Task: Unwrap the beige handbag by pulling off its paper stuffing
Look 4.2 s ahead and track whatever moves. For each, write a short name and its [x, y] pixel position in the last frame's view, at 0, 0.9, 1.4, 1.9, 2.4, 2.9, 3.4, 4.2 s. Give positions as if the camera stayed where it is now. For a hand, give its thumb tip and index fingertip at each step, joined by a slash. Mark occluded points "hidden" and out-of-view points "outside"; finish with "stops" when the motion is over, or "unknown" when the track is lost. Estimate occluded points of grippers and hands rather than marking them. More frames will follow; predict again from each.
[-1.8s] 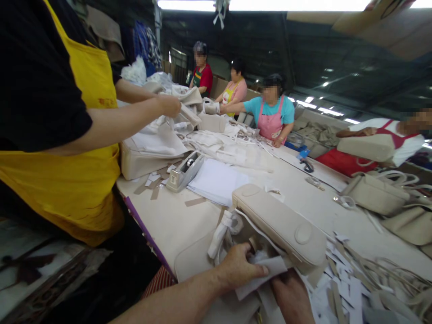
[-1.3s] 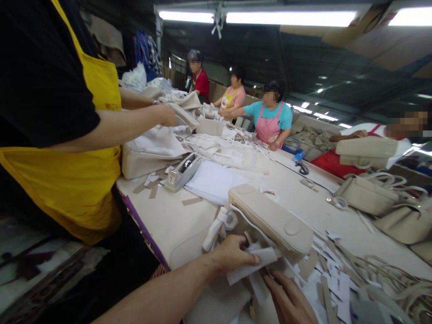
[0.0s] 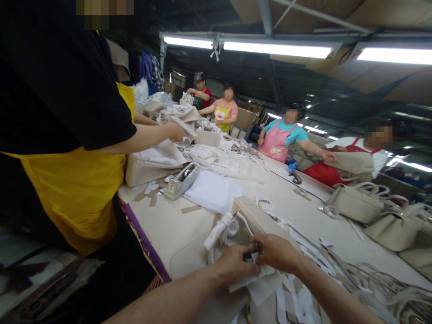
beige handbag: [240, 252] [255, 236] [255, 238] [254, 237] [253, 239] [252, 241] [252, 246] [251, 245]
small white paper strap wrapper: [248, 273] [255, 266] [258, 263] [255, 261] [253, 262] [250, 261] [250, 264] [245, 263]
left hand: [259, 272]/[258, 264] [247, 267]/[250, 260] [260, 259]/[256, 257] [261, 258]/[257, 257] [262, 258]/[257, 258] [261, 258]/[257, 257] [257, 260]/[255, 259] [253, 261]/[254, 259]

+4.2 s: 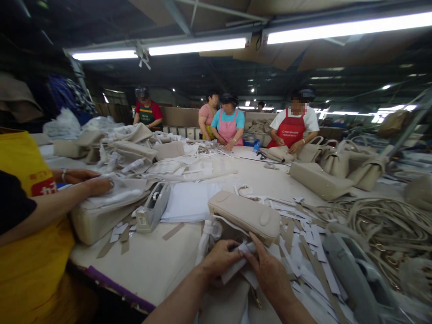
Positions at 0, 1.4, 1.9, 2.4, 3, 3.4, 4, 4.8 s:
beige handbag: [240, 238] [240, 233] [249, 227] [259, 196] [263, 172] [247, 231] [242, 235] [239, 231]
small white paper strap wrapper: [240, 258] [239, 251] [255, 241] [256, 248] [257, 256] [258, 262] [244, 249] [249, 255]
left hand: [245, 254]/[246, 250] [234, 237]/[234, 229] [217, 177]/[225, 179] [213, 183]/[215, 179] [215, 158]/[213, 140] [213, 196]/[214, 190] [222, 217]/[219, 215] [216, 217]/[219, 212]
right hand: [250, 253]/[251, 235] [257, 243]/[251, 227] [279, 199]/[274, 198] [291, 202]/[292, 194] [301, 158]/[301, 150] [278, 199]/[273, 199] [230, 212]/[229, 213] [228, 214]/[226, 218]

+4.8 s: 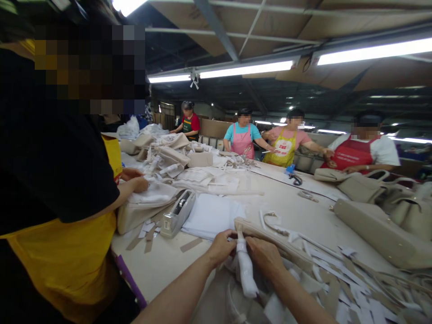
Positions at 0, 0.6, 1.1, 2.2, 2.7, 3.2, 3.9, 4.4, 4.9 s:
beige handbag: [263, 270] [263, 274] [258, 276] [320, 199] [267, 291] [255, 271] [255, 243] [245, 248] [239, 225]
white tissue paper sheet: [213, 215] [213, 215] [213, 215] [213, 215] [213, 215] [213, 215] [213, 215] [213, 215] [208, 207]
left hand: [238, 243]/[242, 239] [235, 242]/[236, 244] [227, 235]/[228, 240] [227, 187]/[237, 179] [226, 287]/[225, 273] [233, 250]/[238, 254] [249, 268]/[251, 257] [244, 272]/[247, 270] [202, 232]/[204, 237]
right hand: [252, 244]/[248, 247] [251, 234]/[250, 223] [252, 245]/[260, 232] [387, 252]/[409, 217] unknown

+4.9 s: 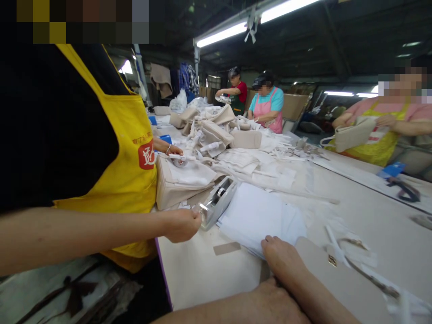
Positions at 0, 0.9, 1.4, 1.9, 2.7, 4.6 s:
beige handbag: [331, 288] outside outside outside outside outside
white tissue paper sheet: [260, 219] outside outside outside outside outside
left hand: [250, 263]/[249, 266] [402, 309]/[388, 296] outside/[355, 314] outside outside/[340, 311] outside/[311, 295]
right hand: [272, 246]/[266, 251] outside outside unknown

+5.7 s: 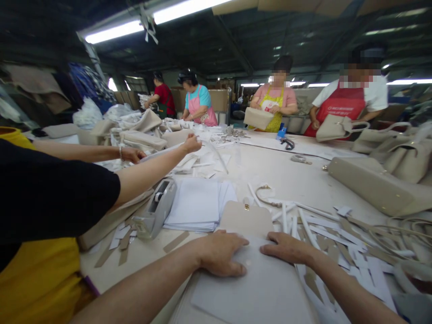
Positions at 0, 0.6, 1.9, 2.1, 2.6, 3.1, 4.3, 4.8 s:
beige handbag: [246, 274] [248, 279] [246, 303] [245, 306] [246, 311] stops
white tissue paper sheet: [250, 281] [252, 286] [254, 299] [251, 296] [252, 307] stops
left hand: [246, 276]/[254, 246] [252, 298]/[255, 261] [251, 304]/[250, 259] stops
right hand: [263, 248]/[268, 247] [264, 248]/[265, 239] [250, 266]/[254, 273] [254, 269]/[254, 271] [256, 280]/[248, 284] [256, 278]/[247, 278] [259, 283]/[251, 284] [258, 282]/[248, 278]

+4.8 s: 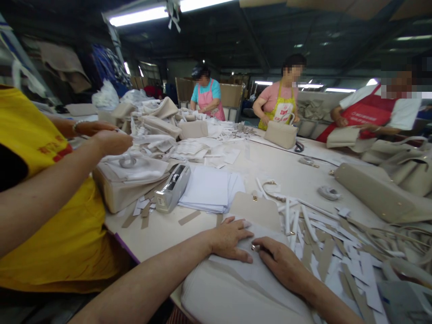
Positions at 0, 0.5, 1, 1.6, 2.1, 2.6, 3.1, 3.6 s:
beige handbag: [248, 270] [245, 269] [248, 262] [248, 255] [246, 260] [246, 255] [248, 253] [246, 257]
white tissue paper sheet: [255, 267] [253, 258] [259, 260] [258, 258] [256, 259] [251, 255] [249, 255] [247, 258]
narrow white paper strip: hidden hidden [297, 223] [286, 214] [254, 203] [244, 217] [254, 219] [265, 225]
left hand: [254, 265]/[255, 236] [250, 261]/[256, 250] [252, 263]/[260, 255] [251, 262]/[260, 253] [252, 264]/[259, 254] [251, 263]/[259, 253] [258, 232]/[254, 215] [256, 240]/[254, 223]
right hand: [261, 251]/[252, 249] [263, 251]/[254, 251] [302, 217]/[299, 219] [290, 214]/[293, 219] [272, 214]/[270, 215] [264, 224]/[256, 225] [264, 224]/[257, 225] [260, 200]/[265, 195]

